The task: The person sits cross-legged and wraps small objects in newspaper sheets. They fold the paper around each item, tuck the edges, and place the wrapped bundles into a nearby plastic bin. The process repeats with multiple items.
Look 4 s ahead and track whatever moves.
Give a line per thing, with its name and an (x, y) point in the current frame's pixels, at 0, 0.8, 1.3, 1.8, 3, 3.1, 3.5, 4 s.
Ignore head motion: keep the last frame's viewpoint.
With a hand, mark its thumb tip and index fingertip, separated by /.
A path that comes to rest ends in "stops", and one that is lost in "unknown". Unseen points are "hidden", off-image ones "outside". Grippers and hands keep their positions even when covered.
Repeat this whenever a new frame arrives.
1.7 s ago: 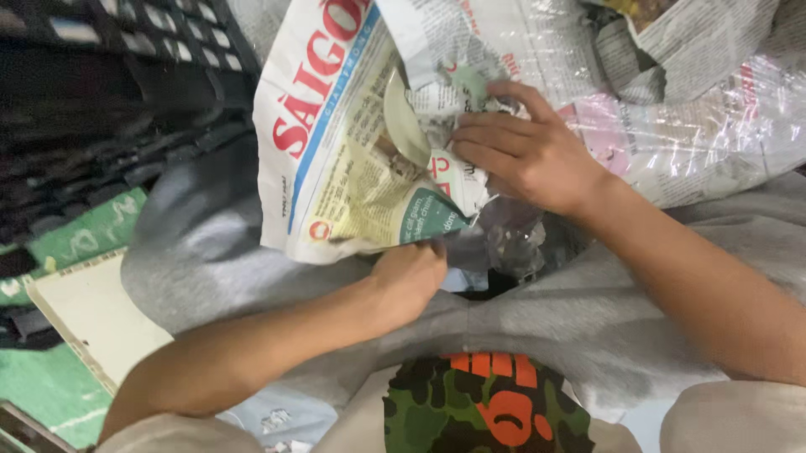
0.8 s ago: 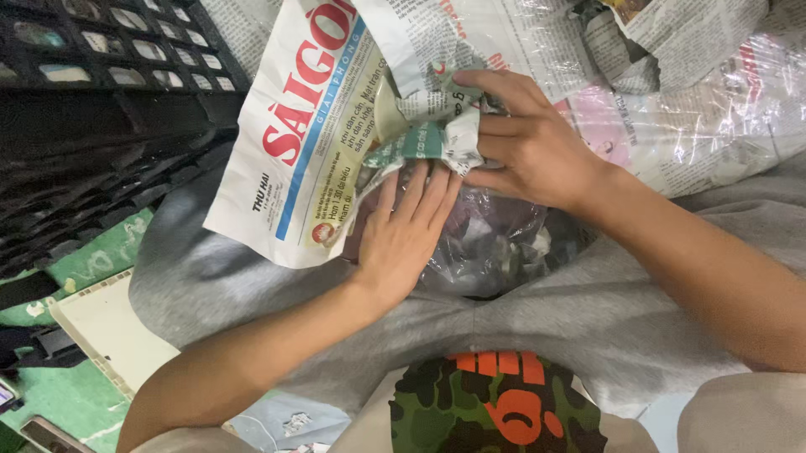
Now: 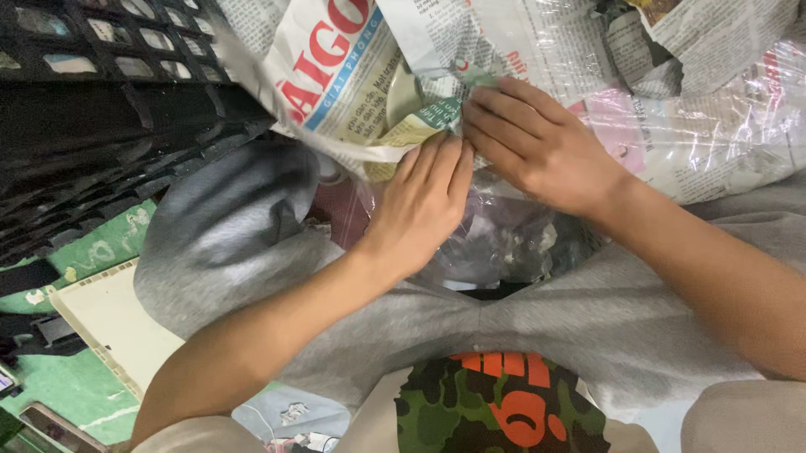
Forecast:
newspaper sheet with red SÀI GÒN masthead: (365, 86) (406, 72) (412, 76) (471, 107) (448, 71) (450, 67) (452, 66) (448, 87)
small pale ceramic dish: (409, 94) (407, 69) (408, 67) hidden hidden hidden hidden hidden
left hand: (454, 193)/(466, 151) (411, 134)/(401, 102) (394, 123)/(387, 88) (438, 166)/(422, 81) (442, 160)/(442, 125) (433, 157)/(441, 128) (427, 154)/(437, 134) (417, 154)/(434, 134)
right hand: (496, 149)/(471, 125) (481, 154)/(460, 125) (479, 154)/(461, 128) (493, 167)/(476, 141) (431, 27)/outside (435, 33)/(424, 11) (450, 54)/(431, 19) (451, 154)/(437, 82)

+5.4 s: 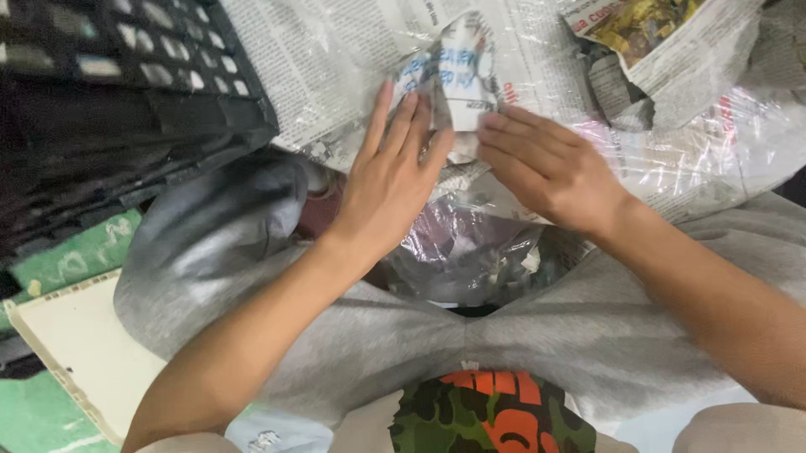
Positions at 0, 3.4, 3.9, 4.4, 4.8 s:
newspaper sheet with red SÀI GÒN masthead: (451, 94) (455, 99) (451, 90) (456, 102) (464, 123)
left hand: (420, 165)/(435, 125) (434, 173)/(462, 150) (448, 202)/(437, 184) (460, 166)/(455, 138) (430, 136)/(452, 100)

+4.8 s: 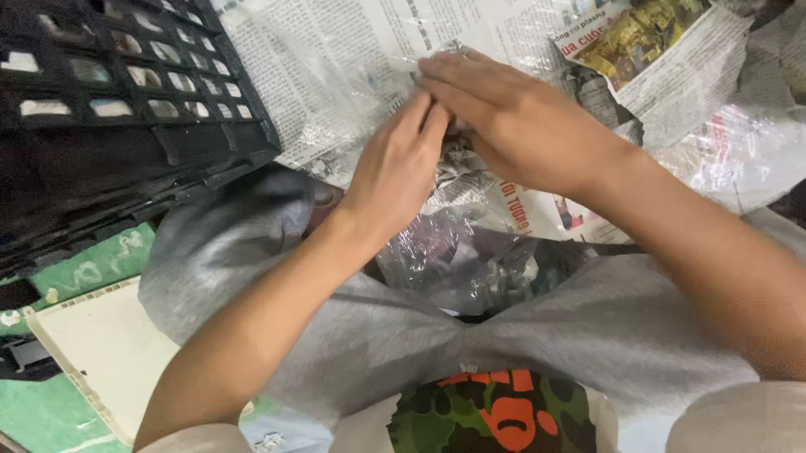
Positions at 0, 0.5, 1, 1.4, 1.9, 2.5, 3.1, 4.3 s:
newspaper sheet with red SÀI GÒN masthead: (451, 132) (448, 110) (439, 111) (452, 112) (456, 120) (451, 116) (445, 106) (777, 160)
crumpled newspaper wad: (458, 146) (457, 123) (448, 122) (465, 118) (471, 125) (458, 115) (459, 108) (758, 154)
left hand: (420, 144)/(439, 109) (430, 142)/(435, 94) (430, 161)/(446, 126) (420, 142)/(433, 86) (436, 143)/(449, 108) (434, 150)/(443, 126) (450, 178)/(439, 126) (523, 234)/(546, 215)
right hand: (485, 121)/(444, 82) (467, 198)/(462, 134) (487, 180)/(461, 141) (497, 180)/(493, 114) (483, 137)/(496, 96) (465, 199)/(459, 148) (476, 186)/(454, 142) (692, 202)/(718, 187)

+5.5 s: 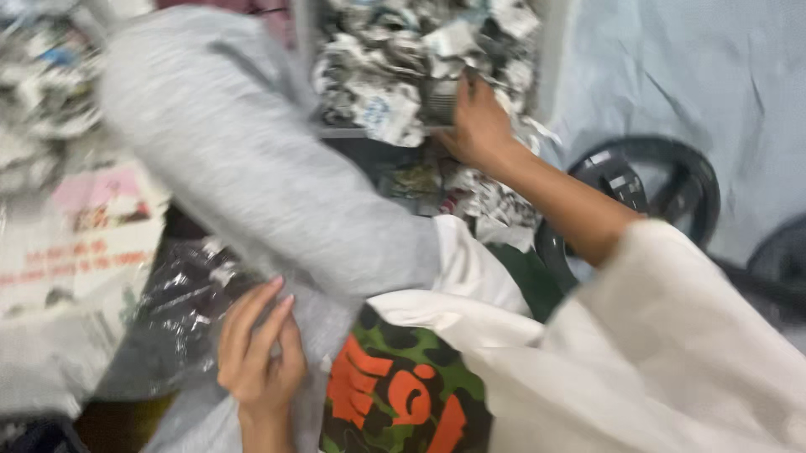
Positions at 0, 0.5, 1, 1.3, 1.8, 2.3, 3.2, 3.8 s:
newspaper piece with blue lettering: (451, 69) (480, 59) (460, 54) (453, 53) (489, 63) (502, 48) (107, 257) outside
newspaper scrap with red headline and yellow photo: hidden hidden hidden hidden hidden (423, 131) outside outside
left hand: (289, 303)/(292, 290) (455, 172)/(438, 112) (443, 163)/(423, 109) (438, 169)/(416, 107) (449, 157)/(388, 84) (425, 105)/(417, 107) (101, 319)/(30, 328) (11, 350)/(4, 354)
right hand: (433, 136)/(457, 73) (498, 88)/(505, 72) (466, 103)/(458, 87) (443, 116)/(440, 79) (493, 84)/(489, 71) (491, 94)/(496, 72) (126, 288)/(68, 245) (12, 256)/(9, 243)

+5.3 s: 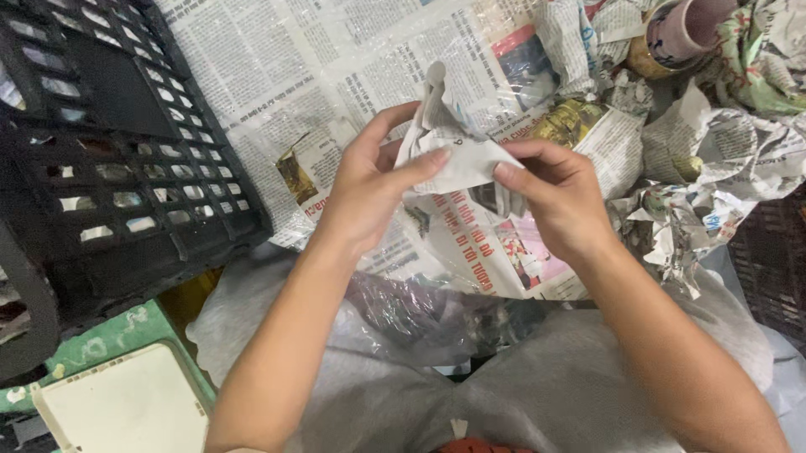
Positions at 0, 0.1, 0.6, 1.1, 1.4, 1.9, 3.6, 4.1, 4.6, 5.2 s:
newspaper piece with blue lettering: (451, 145) (448, 137) (441, 158) (480, 152) (475, 125) (444, 110) (441, 172) (436, 175) (433, 179) (444, 192)
left hand: (439, 156)/(425, 110) (430, 154)/(415, 108) (386, 175)/(371, 130) (404, 191)/(342, 109) (414, 198)/(388, 105) (346, 157)/(364, 146) (395, 206)/(409, 140) (398, 210)/(409, 143) (401, 205)/(404, 140) (424, 222)/(420, 134)
right hand: (504, 172)/(501, 157) (513, 156)/(507, 153) (537, 143)/(550, 108) (542, 140)/(540, 113) (503, 168)/(519, 103) (508, 169)/(507, 156) unknown

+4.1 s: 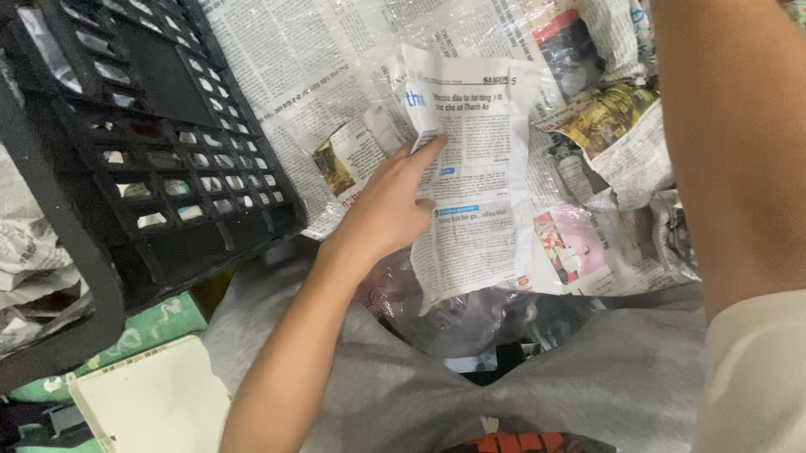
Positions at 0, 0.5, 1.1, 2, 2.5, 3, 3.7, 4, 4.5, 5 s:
newspaper piece with blue lettering: (469, 170) (464, 173) (477, 187) (489, 189) (477, 195) (479, 196) (490, 191) (489, 184) (494, 173) (479, 160)
left hand: (428, 206)/(440, 135) (430, 201)/(435, 133) (454, 219)/(453, 127) (446, 231)/(450, 160) (410, 212)/(409, 139) (446, 200)/(416, 122) (412, 243)/(447, 210) (417, 244)/(450, 213) (449, 257)/(453, 215) (444, 208)/(433, 188)

